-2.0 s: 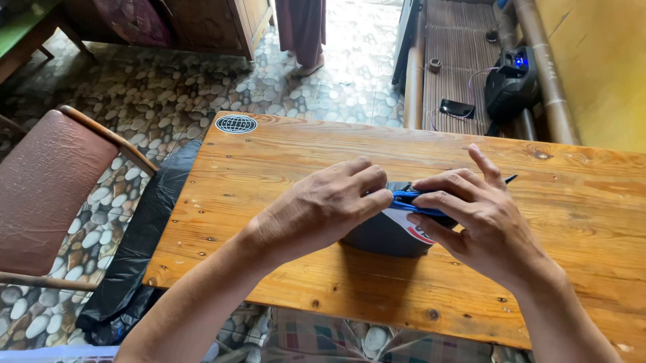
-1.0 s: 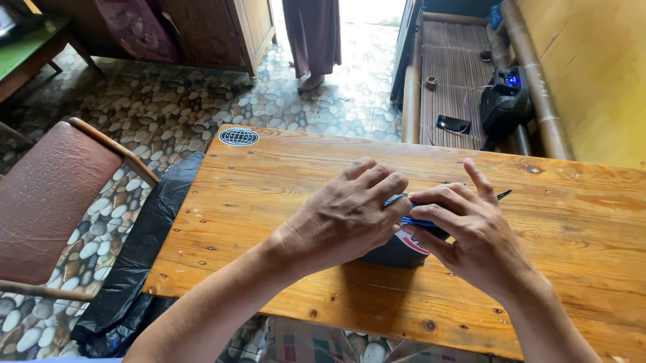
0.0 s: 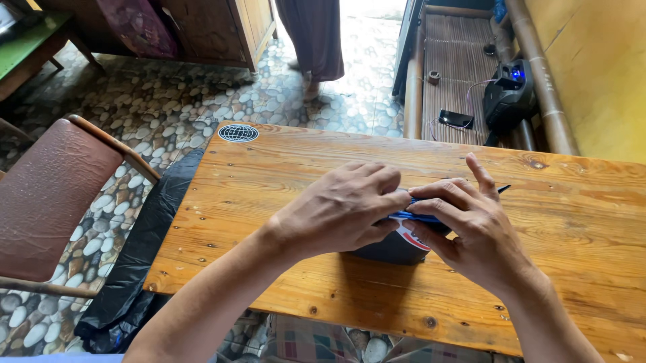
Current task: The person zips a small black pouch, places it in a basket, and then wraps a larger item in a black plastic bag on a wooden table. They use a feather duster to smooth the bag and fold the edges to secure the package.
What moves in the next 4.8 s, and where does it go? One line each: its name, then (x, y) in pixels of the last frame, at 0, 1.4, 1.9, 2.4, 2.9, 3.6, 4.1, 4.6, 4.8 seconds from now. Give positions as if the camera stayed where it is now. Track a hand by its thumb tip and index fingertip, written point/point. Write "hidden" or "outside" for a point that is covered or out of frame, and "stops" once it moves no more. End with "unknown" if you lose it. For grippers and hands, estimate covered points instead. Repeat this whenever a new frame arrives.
left hand: (398, 225)/(397, 202) (392, 221)/(387, 205) (393, 215)/(380, 209) (396, 207)/(385, 204) (399, 209)/(385, 206) (399, 206)/(409, 188) (409, 210)/(410, 194) (395, 203)/(391, 198) (378, 202)/(380, 203)
right hand: (408, 222)/(408, 213) (407, 225)/(404, 212) (403, 216)/(405, 210) (408, 214)/(410, 210) (409, 210)/(410, 209) (412, 209)/(412, 207) (419, 212)/(419, 203) stops

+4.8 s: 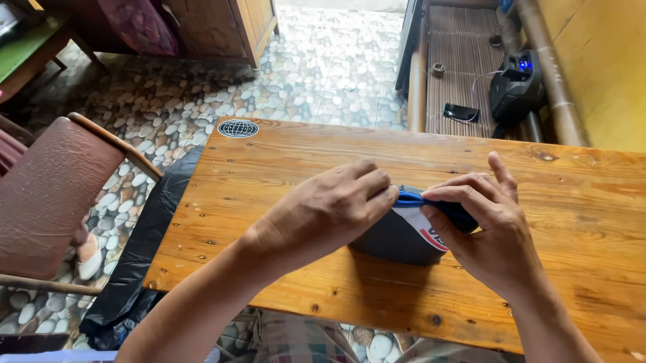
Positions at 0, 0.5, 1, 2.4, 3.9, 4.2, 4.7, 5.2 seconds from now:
black zip pouch with VISION label: (406, 230) (409, 232) (415, 238) (436, 243) (429, 252) (432, 254) (429, 247) (440, 226)
left hand: (380, 199)/(383, 200) (379, 195)/(393, 181) (389, 195)/(405, 191) (462, 227)/(464, 200) (463, 219)/(452, 218) (464, 222)/(455, 218) (461, 214)/(464, 207) (460, 212)/(469, 160)
right hand: (424, 208)/(425, 203) (425, 207)/(423, 202) (424, 209)/(425, 203) (458, 231)/(465, 205) (466, 233)/(464, 216) (460, 227)/(464, 215) (460, 218)/(470, 213) (465, 210)/(474, 204)

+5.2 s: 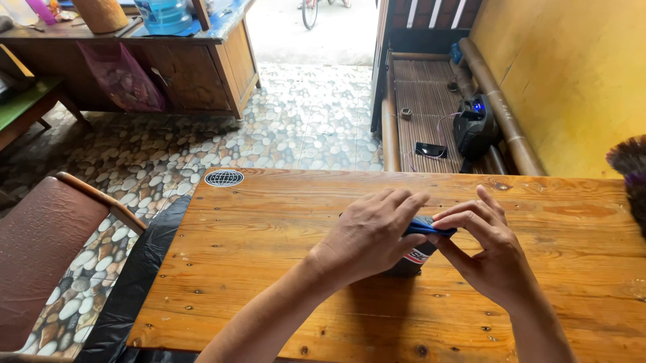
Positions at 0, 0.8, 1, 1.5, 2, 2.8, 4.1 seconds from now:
black zip pouch with VISION label: (412, 254) (398, 247) (400, 247) (406, 255) (397, 245) (380, 213) (382, 227)
left hand: (426, 240)/(427, 194) (405, 223)/(408, 219) (392, 222)/(398, 221) (417, 215)/(430, 213) (399, 228)/(381, 172) (349, 184)/(348, 199) (364, 190)/(359, 208)
right hand: (432, 238)/(438, 232) (430, 237)/(430, 223) (430, 235)/(430, 223) (430, 232)/(432, 221) (429, 231)/(432, 215) (417, 209)/(420, 201) (424, 198)/(422, 224)

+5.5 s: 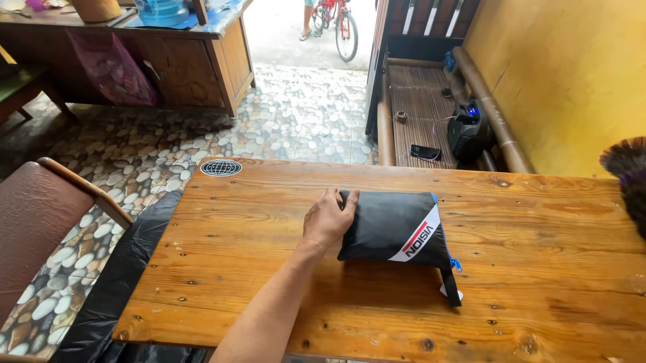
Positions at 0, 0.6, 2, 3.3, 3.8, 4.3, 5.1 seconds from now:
black zip pouch with VISION label: (392, 227) (390, 227) (381, 229) (375, 195) (377, 206) (382, 215) (379, 212)
feather duster with green dotted handle: (630, 179) (481, 190) (446, 242) (624, 191) (561, 150) stops
left hand: (357, 191)/(342, 206) (336, 180)/(343, 210) (354, 251)/(382, 237) (350, 189)/(343, 178) (355, 181)/(345, 184) (354, 183)/(346, 184) (380, 213)/(359, 187)

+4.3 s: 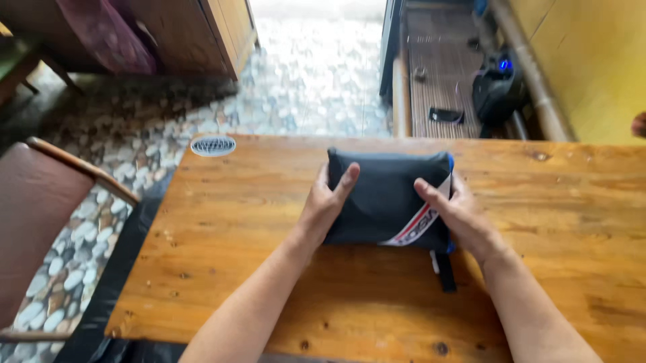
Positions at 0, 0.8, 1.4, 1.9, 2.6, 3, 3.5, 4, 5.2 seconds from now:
black zip pouch with VISION label: (389, 200) (386, 196) (392, 199) (386, 200) (383, 205) (409, 213) outside outside outside
left hand: (355, 164)/(348, 163) (387, 199)/(364, 165) (361, 179)/(342, 156) (347, 168)/(337, 167) (344, 166)/(336, 171) (357, 176)/(347, 185) outside/(629, 312) outside outside
right hand: (414, 178)/(421, 169) (389, 199)/(401, 167) (427, 176)/(452, 157) (419, 182)/(431, 187) (421, 180)/(420, 186) (472, 188)/(453, 190) outside outside outside

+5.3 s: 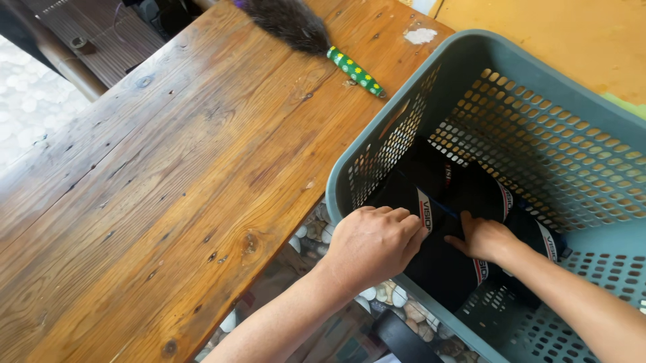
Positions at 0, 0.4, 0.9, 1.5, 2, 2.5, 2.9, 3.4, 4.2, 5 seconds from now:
black zip pouch with VISION label: (444, 260) (488, 263) hidden hidden hidden hidden hidden hidden hidden hidden
left hand: (420, 231)/(408, 238) (451, 255)/(439, 250) (95, 344)/(91, 325) outside outside outside outside outside outside unknown
right hand: (446, 242)/(466, 229) (475, 232)/(494, 223) (277, 164)/(253, 134) outside outside outside outside outside outside outside

